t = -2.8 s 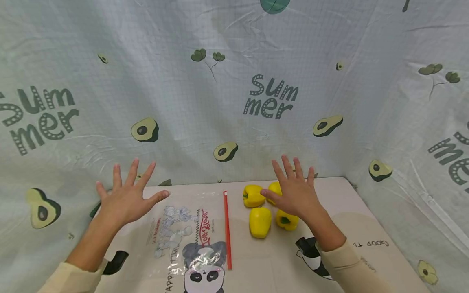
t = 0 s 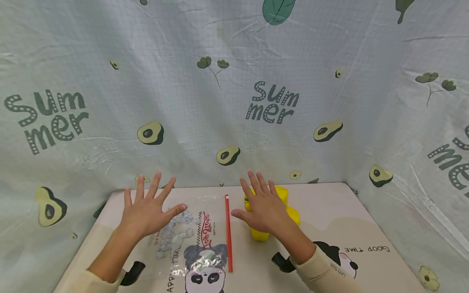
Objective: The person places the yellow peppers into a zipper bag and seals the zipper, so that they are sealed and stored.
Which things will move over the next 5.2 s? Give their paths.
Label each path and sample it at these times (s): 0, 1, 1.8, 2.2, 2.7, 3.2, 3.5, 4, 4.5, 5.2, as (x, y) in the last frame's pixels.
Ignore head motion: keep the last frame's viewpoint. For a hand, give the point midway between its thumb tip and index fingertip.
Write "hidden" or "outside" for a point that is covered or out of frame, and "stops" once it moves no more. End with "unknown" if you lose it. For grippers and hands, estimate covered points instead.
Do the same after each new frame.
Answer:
left hand: (177, 192) (183, 202) (189, 210) unknown

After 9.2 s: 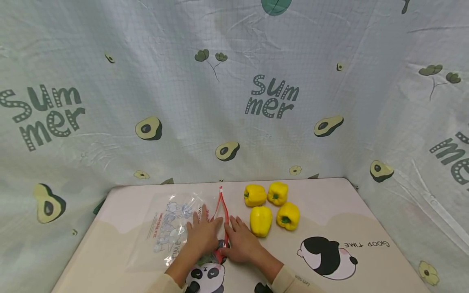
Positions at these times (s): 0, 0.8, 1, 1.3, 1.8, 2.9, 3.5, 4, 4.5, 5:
left hand: (215, 227) (200, 225) (196, 223) (199, 230) stops

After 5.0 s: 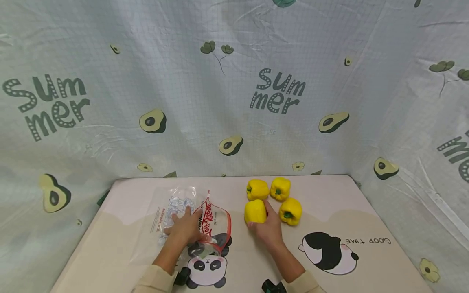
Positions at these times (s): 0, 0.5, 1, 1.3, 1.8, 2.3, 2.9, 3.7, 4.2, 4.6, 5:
yellow bell pepper: (256, 213) (250, 216) (245, 218) (241, 219) (235, 222) (231, 223) (226, 222) (218, 222) (216, 216) (215, 215) (213, 213)
right hand: (255, 211) (249, 214) (244, 216) (240, 217) (233, 218) (229, 220) (224, 219) (215, 220) (214, 214) stops

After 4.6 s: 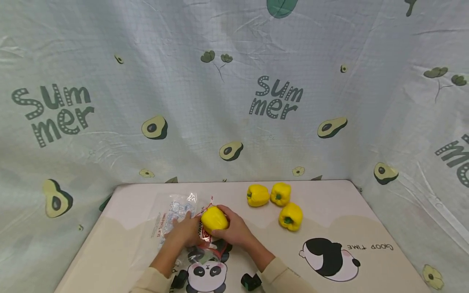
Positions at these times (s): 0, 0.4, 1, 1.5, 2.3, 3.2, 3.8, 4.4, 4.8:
yellow bell pepper: (215, 220) (214, 218) (212, 216) (210, 215) (208, 212) (204, 209) (201, 208) (200, 206) (197, 205)
left hand: (202, 229) (202, 230) (201, 233) (198, 228) (196, 223) (197, 224) (196, 219) (199, 218) (200, 218)

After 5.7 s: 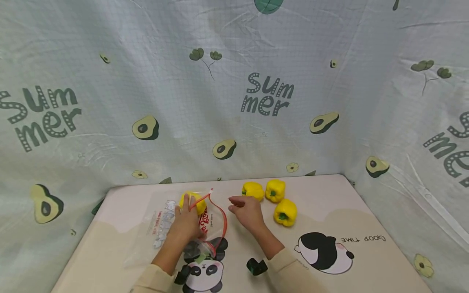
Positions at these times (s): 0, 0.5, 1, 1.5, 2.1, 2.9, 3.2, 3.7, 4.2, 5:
yellow bell pepper: (285, 213) (285, 213) (285, 213) (285, 213) (284, 215) (280, 215) (276, 214) (270, 211) (264, 211) (252, 213)
right hand: (226, 203) (247, 197) (275, 192) (290, 201) (285, 210) (281, 211) (278, 209) (271, 208) (265, 208) (253, 210)

